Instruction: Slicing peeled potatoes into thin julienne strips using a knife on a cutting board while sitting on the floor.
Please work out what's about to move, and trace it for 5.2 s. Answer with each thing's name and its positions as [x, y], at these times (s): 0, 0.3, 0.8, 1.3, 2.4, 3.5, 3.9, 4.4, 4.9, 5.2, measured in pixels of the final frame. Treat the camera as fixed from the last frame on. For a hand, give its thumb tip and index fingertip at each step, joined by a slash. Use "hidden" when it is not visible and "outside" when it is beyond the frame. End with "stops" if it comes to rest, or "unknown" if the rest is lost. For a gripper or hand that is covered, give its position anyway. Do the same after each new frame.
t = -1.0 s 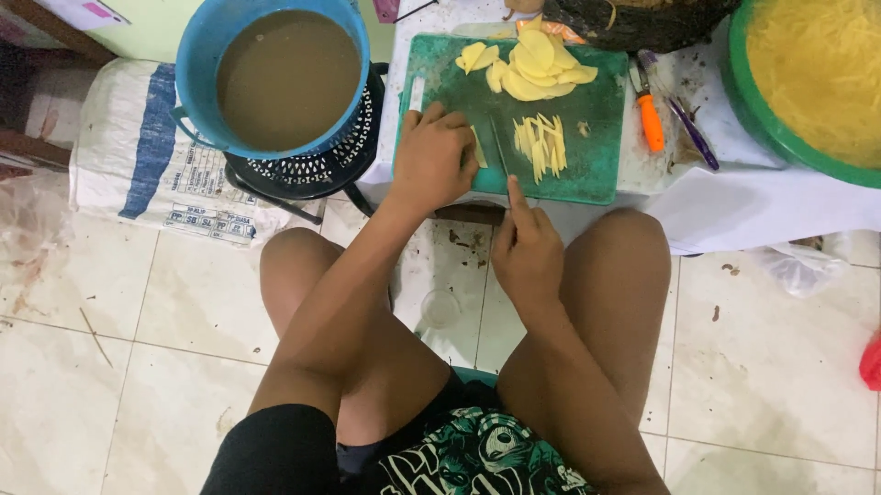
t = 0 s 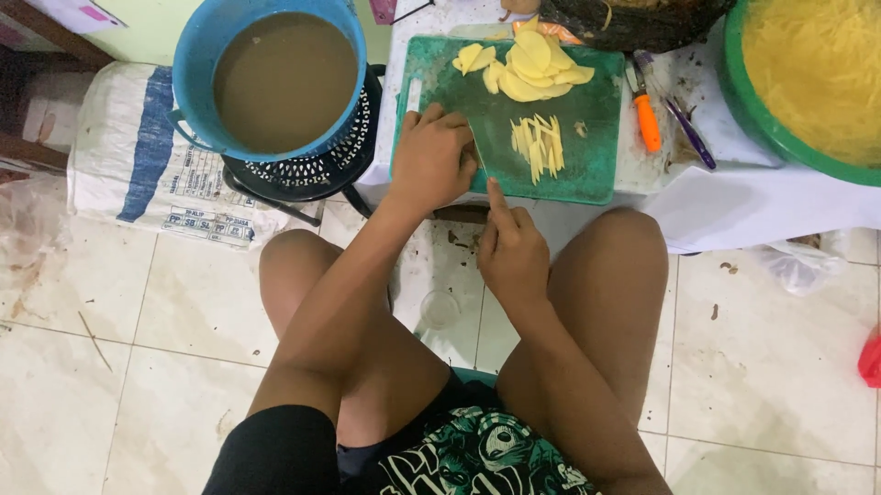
right hand: [496, 220]/[492, 180] [493, 205]/[487, 163] [510, 213]/[507, 175] [495, 219]/[489, 179] [494, 220]/[489, 182] [493, 218]/[491, 179] [489, 213]/[489, 172] [496, 200]/[496, 160] [487, 216]/[485, 178] [486, 211]/[485, 172]

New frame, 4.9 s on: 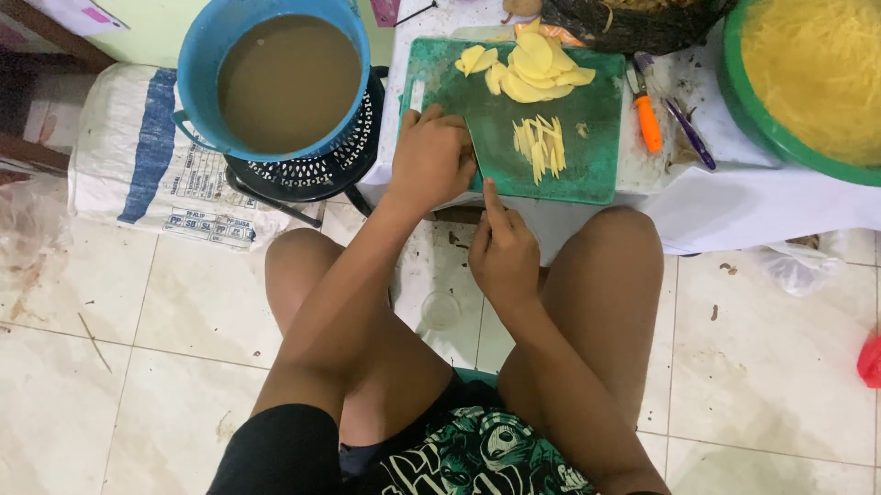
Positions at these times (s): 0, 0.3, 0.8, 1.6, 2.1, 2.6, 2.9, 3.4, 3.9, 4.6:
kitchen knife with dark handle: [480, 166] [478, 160] [497, 147] [479, 168] [476, 159] [489, 151] [489, 159] [511, 170] [522, 162] [537, 161]
thin yellow potato piece: hidden hidden hidden [468, 148] [468, 144] [479, 153] [479, 153] [479, 153] [489, 152] [504, 151]
left hand: [468, 156]/[462, 157] [468, 156]/[464, 156] [462, 152]/[461, 156] [462, 153]/[460, 150] [462, 152]/[460, 150] [462, 149]/[460, 148] [468, 150]/[464, 146] [464, 142]/[465, 134] [483, 156]/[491, 138] [515, 190]/[523, 143]
right hand: [489, 214]/[487, 176] [488, 210]/[487, 170] [504, 196]/[506, 156] [489, 214]/[485, 176] [484, 206]/[484, 165] [497, 192]/[499, 153] [500, 202]/[500, 164] [523, 219]/[521, 178] [533, 216]/[530, 180] [544, 216]/[538, 180]

